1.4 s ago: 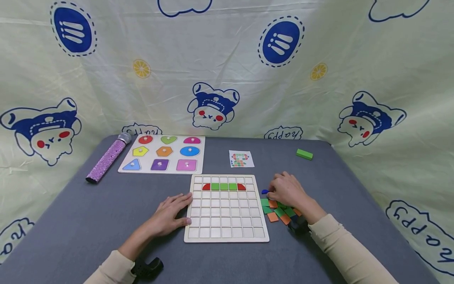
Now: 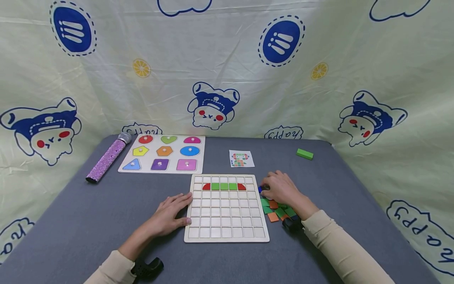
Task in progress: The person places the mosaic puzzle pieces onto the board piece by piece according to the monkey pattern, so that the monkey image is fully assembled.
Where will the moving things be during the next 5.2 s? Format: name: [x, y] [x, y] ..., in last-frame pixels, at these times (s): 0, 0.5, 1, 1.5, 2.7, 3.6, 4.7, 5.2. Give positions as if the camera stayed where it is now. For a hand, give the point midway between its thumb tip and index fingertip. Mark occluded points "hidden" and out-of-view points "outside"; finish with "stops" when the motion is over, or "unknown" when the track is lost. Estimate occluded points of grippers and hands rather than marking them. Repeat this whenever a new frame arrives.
blue semicircle tile: [260, 189] [256, 186] [230, 191] [205, 193] [200, 193] stops
right hand: [268, 189] [264, 188] [239, 192] [214, 193] [209, 193] [210, 192] [273, 189] [285, 191]

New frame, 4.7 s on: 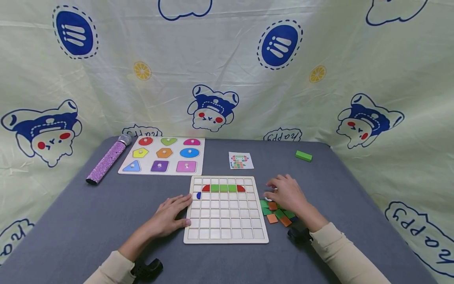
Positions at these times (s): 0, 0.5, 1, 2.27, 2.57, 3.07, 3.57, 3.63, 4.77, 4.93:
orange square tile: hidden [277, 193] [276, 194] [252, 192] [234, 192] [213, 194] [205, 194] stops
right hand: [272, 190] [284, 192] [285, 193] [260, 192] [243, 193] [223, 194] [216, 194] [216, 194] [234, 190] [245, 189]

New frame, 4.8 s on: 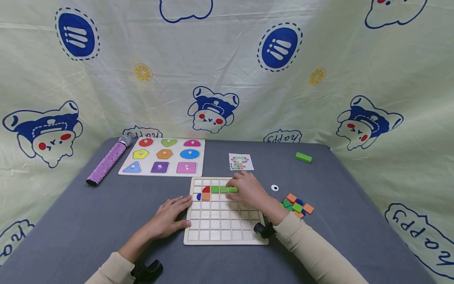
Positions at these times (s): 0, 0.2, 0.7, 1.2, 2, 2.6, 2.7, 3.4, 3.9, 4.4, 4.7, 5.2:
round white eye tile: [275, 188] [275, 188] [275, 188] [274, 187] [277, 189] [267, 189] [263, 190] [227, 195] [216, 195] stops
right hand: [234, 191] [245, 191] [273, 188] [278, 187] [284, 189] [274, 190] [271, 191] [235, 196] [225, 196] [224, 196] [224, 196] [234, 193]

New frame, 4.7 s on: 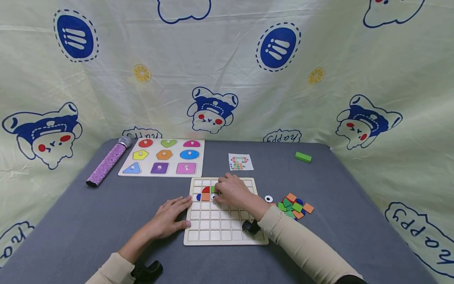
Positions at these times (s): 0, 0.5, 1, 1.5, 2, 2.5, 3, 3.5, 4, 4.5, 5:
round white eye tile: [268, 199] [268, 199] [268, 199] [268, 199] [268, 199] [268, 199] [270, 197] [257, 195] [237, 196] [232, 195] [232, 197]
right hand: [223, 197] [234, 193] [263, 192] [280, 193] [276, 196] [275, 197] [276, 196] [264, 195] [246, 196] [241, 195] [240, 196]

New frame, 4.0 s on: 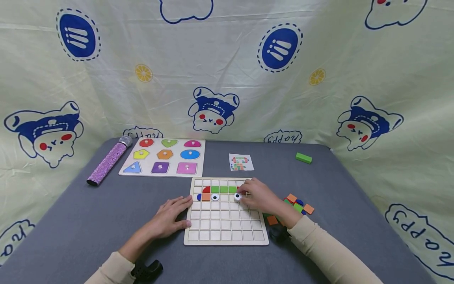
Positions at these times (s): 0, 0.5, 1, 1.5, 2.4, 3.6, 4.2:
orange square tile: hidden hidden hidden hidden [273, 207] [265, 203] [246, 197]
right hand: [246, 196] [241, 196] [241, 196] [255, 192] [277, 205] [272, 203] [254, 197]

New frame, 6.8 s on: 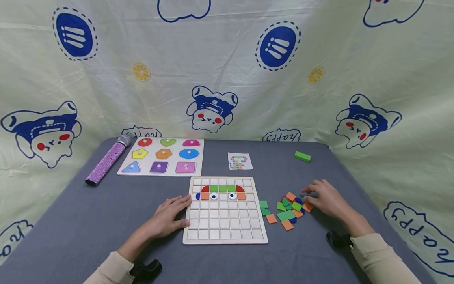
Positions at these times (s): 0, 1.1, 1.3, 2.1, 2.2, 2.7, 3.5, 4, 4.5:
blue semicircle tile: [299, 200] [299, 201] [299, 201] [284, 196] [279, 196] [255, 195] [248, 195] stops
right hand: [309, 195] [304, 200] [304, 201] [289, 198] [284, 197] [261, 196] [254, 195] [258, 197] [257, 198]

